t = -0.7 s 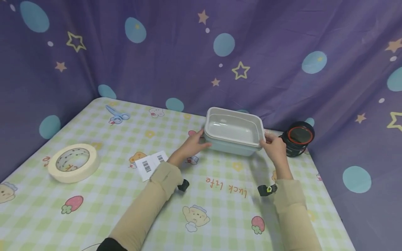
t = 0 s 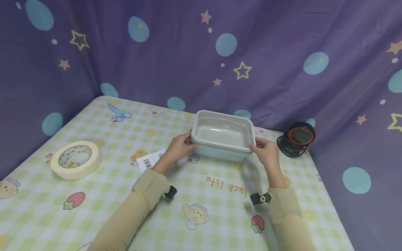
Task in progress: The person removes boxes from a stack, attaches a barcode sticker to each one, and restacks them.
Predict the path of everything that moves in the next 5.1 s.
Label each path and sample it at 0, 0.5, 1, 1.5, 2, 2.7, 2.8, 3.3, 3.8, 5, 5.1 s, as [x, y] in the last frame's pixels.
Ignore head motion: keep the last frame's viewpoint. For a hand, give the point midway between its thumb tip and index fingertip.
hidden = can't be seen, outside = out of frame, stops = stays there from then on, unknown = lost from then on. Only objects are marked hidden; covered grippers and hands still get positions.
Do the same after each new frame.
white plastic box: [223, 132] [215, 132] [209, 135] [206, 135] [216, 126] [273, 133] [278, 136] [275, 151] [261, 153] [251, 148] [250, 148]
light blue plastic box: [220, 153] [213, 154] [207, 157] [204, 159] [202, 155] [206, 142] [207, 142] [206, 142] [199, 141] [187, 140] [187, 140]
left hand: [192, 137] [184, 140] [177, 144] [173, 145] [172, 144] [173, 142] [173, 142] [173, 141] [167, 140] [152, 138] [152, 138]
right hand: [248, 141] [242, 140] [236, 140] [234, 140] [247, 135] [299, 147] [303, 151] [300, 161] [283, 159] [275, 153] [274, 153]

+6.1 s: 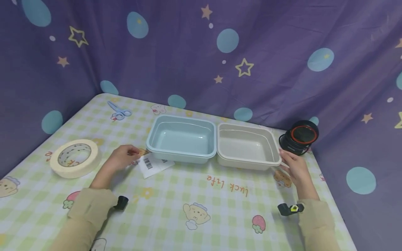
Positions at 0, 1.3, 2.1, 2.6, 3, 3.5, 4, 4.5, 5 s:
white sticker backing sheet: [155, 165] [142, 174] [178, 168] [213, 156] [216, 160] [219, 163] [220, 175] [220, 176] [225, 173]
white barcode sticker: [164, 161] [149, 168] [189, 161] [223, 149] [225, 153] [226, 152] [223, 152] [229, 154] [235, 156]
white barcode sticker: [148, 164] [133, 176] [167, 169] [203, 159] [208, 166] [213, 171] [219, 173] [221, 175] [222, 177]
left hand: [135, 154] [120, 170] [153, 160] [188, 154] [196, 156] [204, 159] [215, 163] [216, 165] [212, 167]
right hand: [276, 150] [286, 150] [245, 152] [228, 156] [230, 155] [228, 152] [215, 159] [221, 160] [243, 152]

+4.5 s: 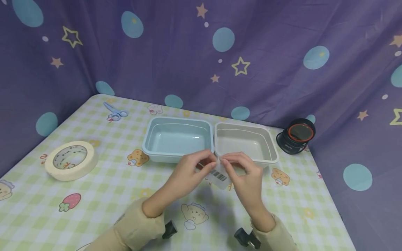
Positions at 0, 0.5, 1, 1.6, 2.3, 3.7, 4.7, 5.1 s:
white sticker backing sheet: [217, 176] [222, 172] [218, 179] [213, 203] stops
white barcode sticker: [226, 154] [232, 156] [247, 159] [245, 158] [236, 162] [235, 161] [239, 172] [243, 171]
white barcode sticker: [218, 175] [219, 177] [213, 186] [208, 207] stops
left hand: [213, 165] [209, 167] [202, 176] [200, 196] [211, 182] [223, 169] [224, 181] [228, 181]
right hand: [218, 160] [239, 152] [255, 151] [254, 153] [243, 158] [239, 160] [243, 173] [247, 170]

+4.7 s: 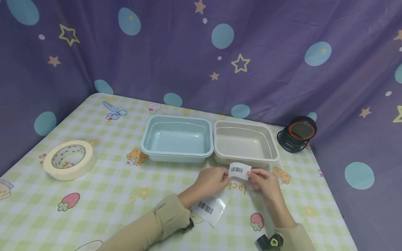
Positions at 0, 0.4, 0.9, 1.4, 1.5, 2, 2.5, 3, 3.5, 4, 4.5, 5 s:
white barcode sticker: [239, 171] [242, 169] [244, 169] [244, 167] [244, 167] [243, 166] [243, 166] [242, 165] [243, 166] [244, 165] [243, 165] [241, 162]
left hand: [224, 180] [228, 180] [229, 179] [229, 177] [229, 177] [229, 172] [229, 170] [229, 171] [227, 170] [233, 170] [231, 168] [230, 170]
right hand: [243, 172] [246, 169] [248, 168] [249, 167] [249, 167] stops

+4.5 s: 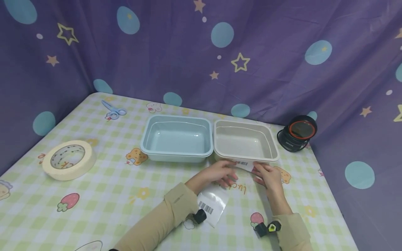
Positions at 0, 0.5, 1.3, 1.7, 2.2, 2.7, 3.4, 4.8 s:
white sticker backing sheet: [212, 204] [212, 204] [212, 204] [212, 204] [212, 204] [212, 204] [209, 204] [218, 188]
white barcode sticker: [206, 208] [206, 208] [206, 208] [206, 208] [206, 208] [206, 208] [206, 207] [215, 196]
left hand: [231, 168] [230, 169] [230, 167] [227, 167] [226, 168] [212, 170] [197, 188] [200, 187]
right hand: [249, 163] [248, 163] [247, 162] [245, 164] [230, 179] [225, 189] [225, 200] [226, 180]

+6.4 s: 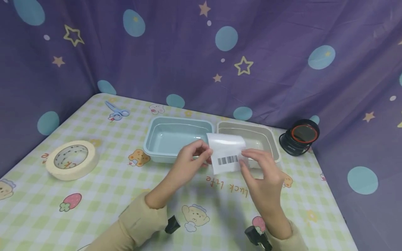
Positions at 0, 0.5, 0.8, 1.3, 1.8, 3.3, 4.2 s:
white sticker backing sheet: [226, 151] [226, 149] [224, 153] [220, 158] [220, 158] [219, 148] [198, 137]
white barcode sticker: [227, 160] [230, 165] [232, 166] [230, 167] [230, 168] [240, 161] [246, 158]
left hand: [208, 153] [214, 158] [216, 160] [216, 160] [219, 161] [208, 155] [176, 132]
right hand: [238, 156] [221, 160] [219, 162] [220, 163] [220, 163] [245, 157] [252, 154]

